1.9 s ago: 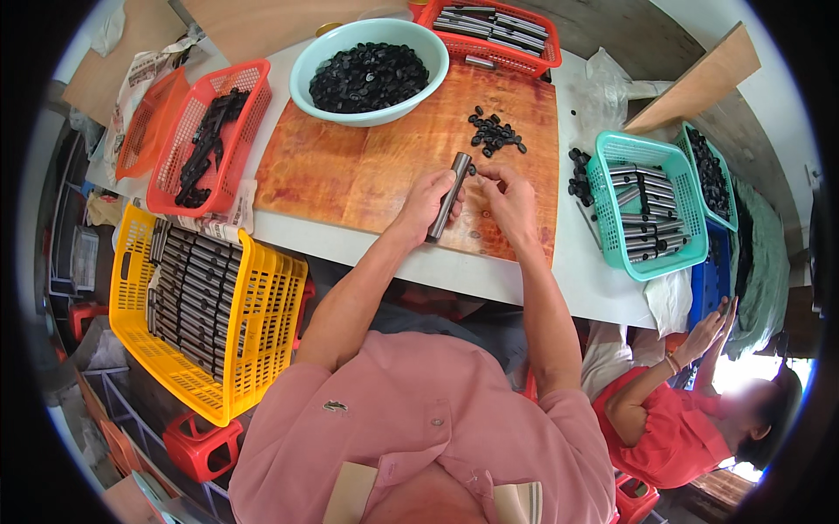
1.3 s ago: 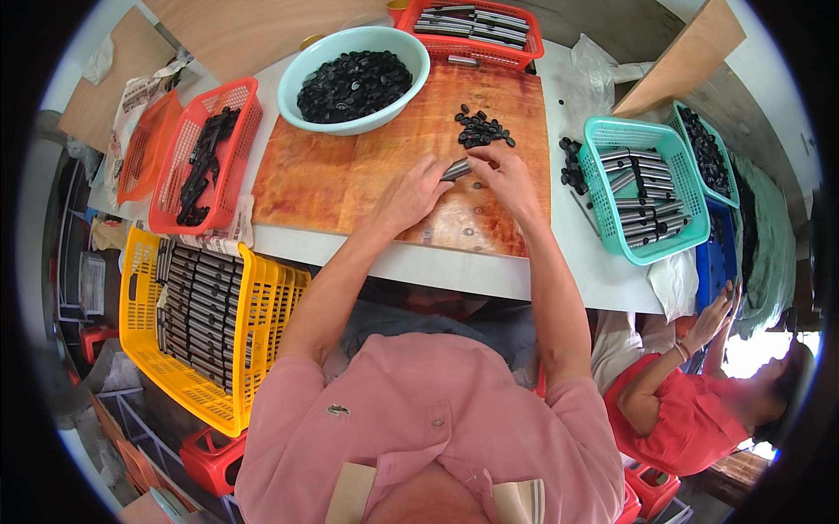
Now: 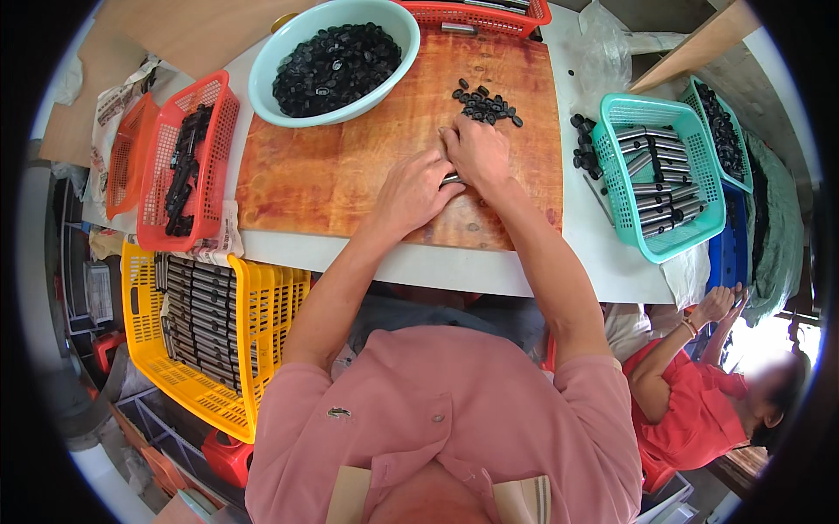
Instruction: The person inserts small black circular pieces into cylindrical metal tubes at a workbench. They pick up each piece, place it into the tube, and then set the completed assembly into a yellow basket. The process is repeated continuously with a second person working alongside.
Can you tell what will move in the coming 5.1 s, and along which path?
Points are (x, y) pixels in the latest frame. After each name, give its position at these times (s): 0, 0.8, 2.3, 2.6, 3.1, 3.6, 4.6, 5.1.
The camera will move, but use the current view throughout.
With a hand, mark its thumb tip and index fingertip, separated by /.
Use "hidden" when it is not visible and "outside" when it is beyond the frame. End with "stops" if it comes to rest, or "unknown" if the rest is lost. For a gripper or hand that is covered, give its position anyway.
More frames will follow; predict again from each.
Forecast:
metal tube with black end: (443, 181) (437, 186) (421, 170) (433, 160) (439, 180) (441, 181) (442, 185) (441, 189)
small black oval cap: hidden hidden hidden (513, 121) (505, 141) (505, 149) (459, 166) hidden
left hand: (461, 188)/(452, 173) (457, 192)/(445, 180) (421, 137)/(432, 158) (427, 128)/(440, 140) (429, 152)/(447, 163) (433, 155)/(450, 153) (447, 157)/(460, 162) (444, 154)/(459, 173)
right hand: (446, 129)/(458, 136) (442, 131)/(454, 139) (538, 121)/(539, 124) (510, 124)/(518, 116) (506, 151)/(508, 133) (509, 157)/(513, 145) (460, 173)/(460, 159) (476, 161)/(479, 151)

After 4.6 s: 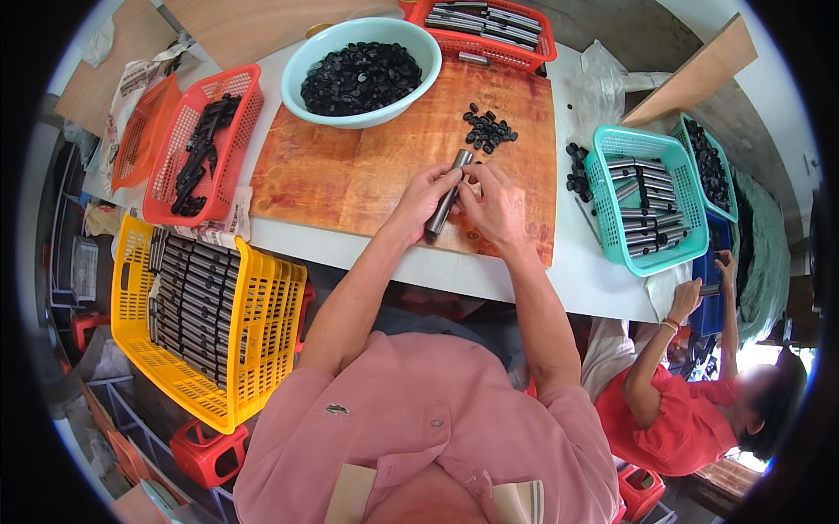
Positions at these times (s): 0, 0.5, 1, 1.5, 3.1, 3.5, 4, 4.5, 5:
metal tube with black end: (448, 195) (447, 199) (448, 197) (461, 189) (457, 207) (460, 204) (436, 187) (438, 192) (434, 184)
small black oval cap: (478, 164) (478, 164) (478, 164) (478, 164) (478, 164) (478, 164) (478, 164) (462, 183) (454, 183)
left hand: (456, 170)/(466, 177) (453, 167)/(465, 186) (456, 172)/(466, 182) (465, 201)/(465, 183) (470, 211)/(460, 199) (470, 209)/(461, 197) (427, 161)/(446, 162) (422, 168)/(443, 170) (416, 161)/(439, 163)
right hand: (466, 185)/(468, 172) (481, 176)/(484, 168) (487, 170)/(485, 165) (486, 178)/(480, 169) (463, 157)/(470, 157) (469, 148)/(476, 149) (500, 145)/(502, 153) (458, 185)/(471, 177) (472, 174)/(481, 167)

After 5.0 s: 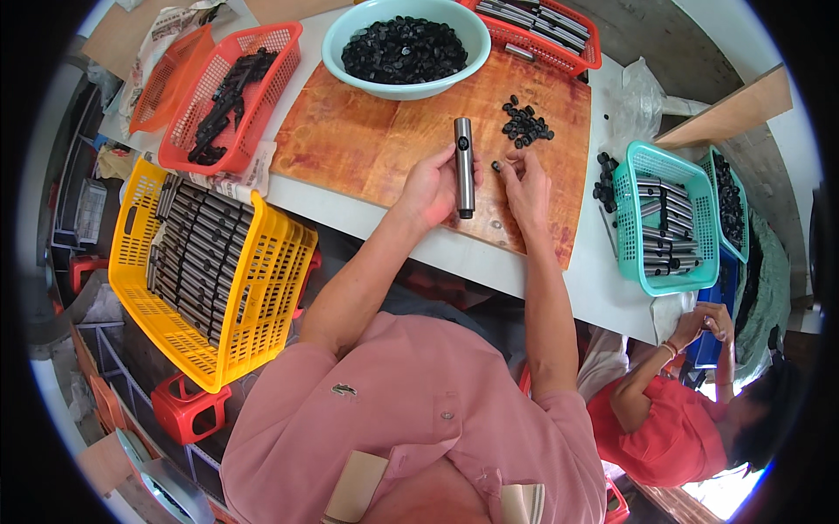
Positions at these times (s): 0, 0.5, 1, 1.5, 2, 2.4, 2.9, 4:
metal tube with black end: (464, 168) (460, 165) (454, 146) (449, 130) (451, 161) (446, 159) (439, 154) (464, 159)
left hand: (450, 141)/(473, 147) (450, 134)/(481, 131) (481, 152)/(464, 162) (473, 133)/(460, 145) (430, 115)/(465, 131) (426, 108)/(455, 127) (423, 105)/(452, 115) (454, 129)/(483, 123)

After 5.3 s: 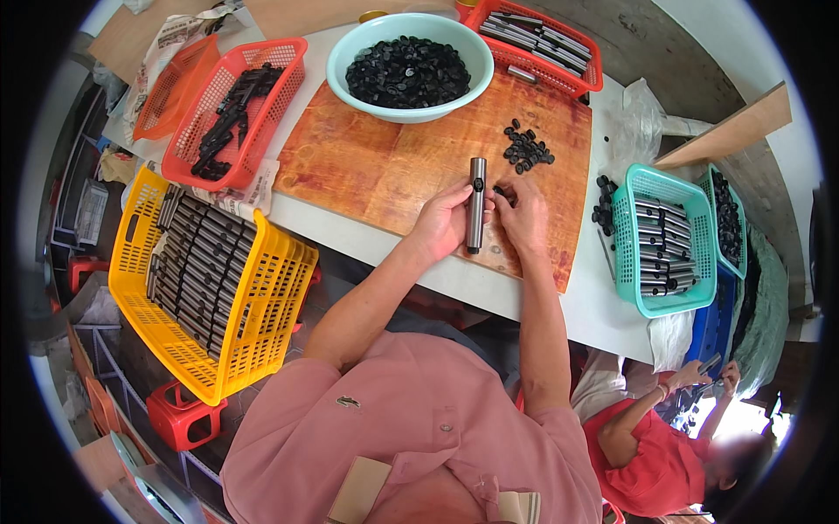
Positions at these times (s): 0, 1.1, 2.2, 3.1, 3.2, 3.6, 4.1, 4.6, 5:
metal tube with black end: (476, 206) (474, 205) (487, 223) (474, 216) (475, 215) (485, 220) (483, 216) (479, 223) (476, 224)
small black oval cap: (497, 190) (497, 198) (506, 202) (493, 196) (495, 197) (506, 204) (500, 201) (491, 205) (487, 208)
left hand: (468, 184)/(485, 179) (468, 185)/(482, 179) (481, 232)/(502, 217) (472, 215)/(492, 211) (472, 212)/(492, 205) (479, 218)/(497, 214) (479, 207)/(500, 202) (477, 199)/(496, 192) (480, 199)/(495, 193)
right hand: (499, 192)/(502, 184) (503, 205)/(505, 195) (497, 205)/(495, 193) (495, 202)/(500, 191) (498, 203)/(501, 191) (504, 207)/(506, 196) (505, 207)/(508, 195) (495, 216)/(499, 199) (492, 219)/(496, 206)

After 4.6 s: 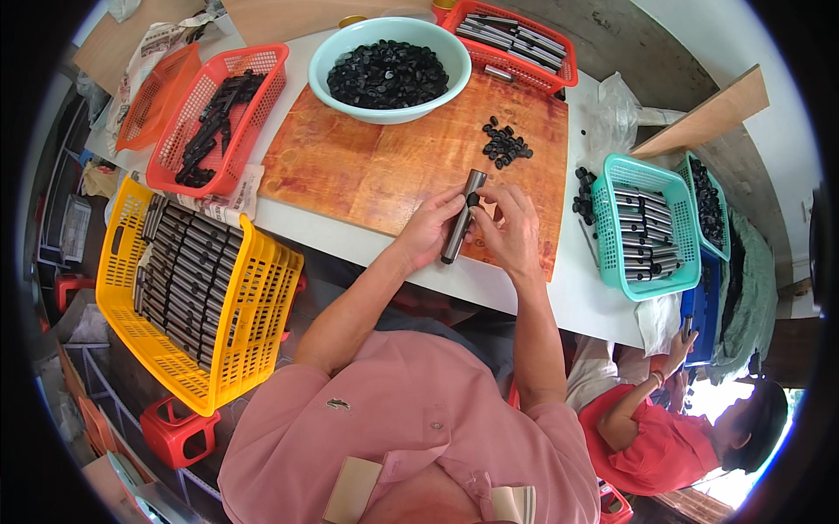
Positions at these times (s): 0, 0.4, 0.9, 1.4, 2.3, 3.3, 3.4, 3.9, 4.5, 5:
metal tube with black end: (463, 217) (460, 219) (460, 227) (465, 227) (466, 199) (455, 207) (457, 210) (456, 207) (236, 238) (143, 280)
left hand: (460, 195)/(478, 188) (463, 194)/(476, 188) (470, 201)/(481, 214) (479, 208)/(487, 218) (466, 208)/(475, 192) (470, 212)/(463, 200) (470, 215)/(462, 202) (471, 217)/(463, 203) (241, 228)/(235, 211) (151, 289)/(146, 281)
right hand: (478, 210)/(482, 193) (475, 213)/(479, 200) (485, 202)/(492, 186) (495, 193)/(493, 185) (489, 201)/(487, 184) (465, 163)/(474, 168) (465, 164)/(475, 170) (466, 159)/(474, 166) (510, 145)/(504, 161) (512, 148)/(517, 165)

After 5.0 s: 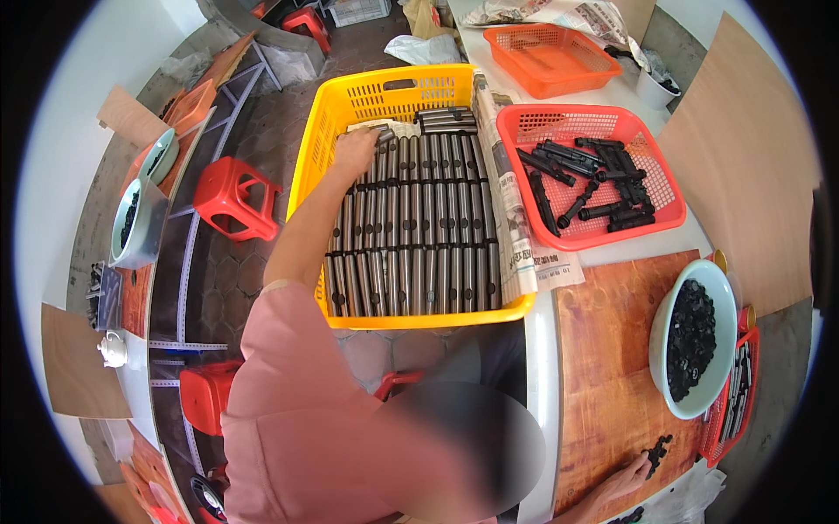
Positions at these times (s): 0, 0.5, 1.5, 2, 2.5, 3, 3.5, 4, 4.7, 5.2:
metal tube with black end: hidden hidden hidden hidden hidden hidden hidden outside (642, 487) (593, 461)
metal tube with black end: hidden hidden hidden hidden hidden hidden hidden outside (649, 489) (644, 509)
left hand: (372, 149)/(376, 138) (369, 118)/(369, 115) (371, 123)/(381, 118) (429, 117)/(439, 108) (608, 344)/(619, 355) (617, 422)/(619, 424) (616, 410)/(618, 413) (612, 411)/(614, 414) (619, 418)/(621, 421) (613, 441)/(618, 440)
right hand: (648, 454)/(634, 460) (641, 458)/(639, 461) (632, 444)/(627, 450) (655, 457)/(655, 459) outside outside outside outside (631, 494)/(636, 501) (592, 486)/(610, 476)

